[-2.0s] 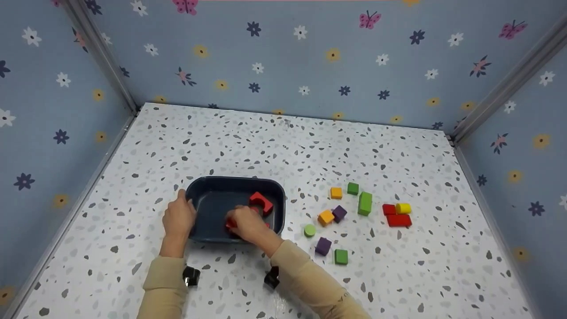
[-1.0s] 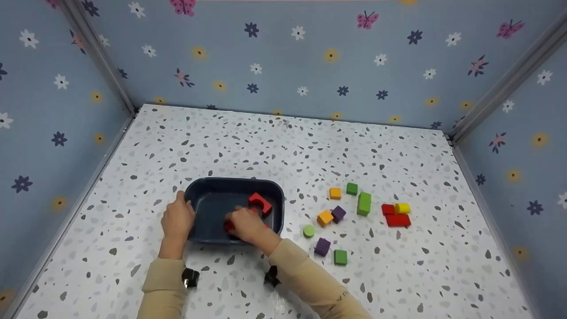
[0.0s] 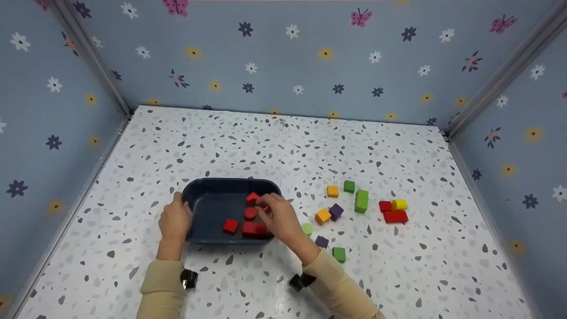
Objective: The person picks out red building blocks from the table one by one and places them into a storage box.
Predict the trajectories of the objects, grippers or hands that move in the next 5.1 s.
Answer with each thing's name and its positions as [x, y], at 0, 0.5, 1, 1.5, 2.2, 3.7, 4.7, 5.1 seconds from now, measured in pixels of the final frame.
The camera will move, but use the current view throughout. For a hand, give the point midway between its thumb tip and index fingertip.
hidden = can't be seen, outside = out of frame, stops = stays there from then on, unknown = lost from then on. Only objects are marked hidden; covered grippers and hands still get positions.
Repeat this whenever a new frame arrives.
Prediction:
flat red rectangular block: [395, 216] [395, 216] [395, 216] [395, 216] [395, 216] [393, 218] [369, 205] [348, 200]
right hand: [251, 202] [287, 203] [317, 206] [352, 205] [390, 210] [387, 215] [363, 199] [341, 194]

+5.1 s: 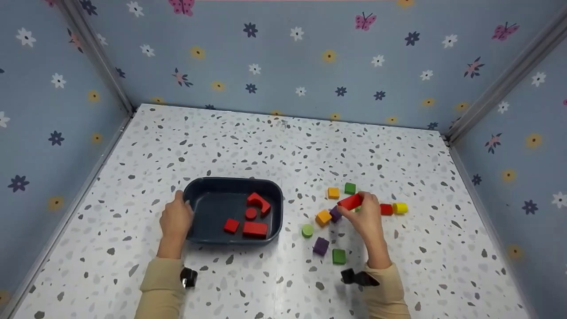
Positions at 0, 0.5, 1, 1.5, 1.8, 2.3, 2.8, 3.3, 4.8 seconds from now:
flat red rectangular block: [350, 202] [330, 200] [307, 199] [285, 199] [269, 201] [246, 203] [231, 203] [226, 203] [224, 210]
right hand: [342, 196] [322, 194] [299, 193] [277, 194] [260, 196] [238, 197] [224, 197] [219, 197] [220, 203]

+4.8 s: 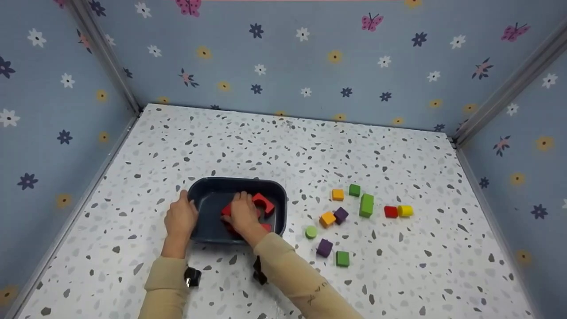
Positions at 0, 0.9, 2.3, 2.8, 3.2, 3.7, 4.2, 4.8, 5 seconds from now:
right hand: [224, 203] [226, 190] [302, 204] [329, 205] [352, 203] [372, 198] [378, 202] stops

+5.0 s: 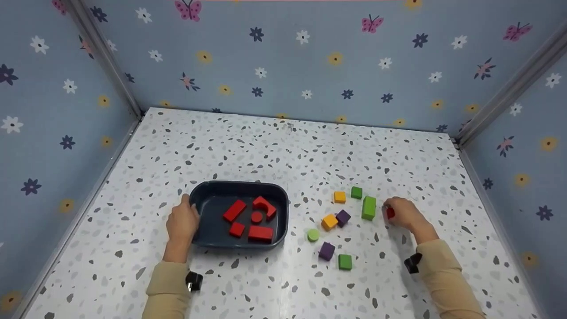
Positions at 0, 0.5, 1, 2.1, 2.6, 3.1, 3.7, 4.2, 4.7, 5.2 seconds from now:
small red cube block: [391, 213] [391, 213] [391, 210] [362, 207] [344, 205] [318, 201] [286, 202] [258, 211] [233, 220] [221, 229]
right hand: [381, 208] [382, 211] [381, 205] [350, 202] [332, 200] [307, 196] [274, 198] [247, 206] [222, 217] [210, 225]

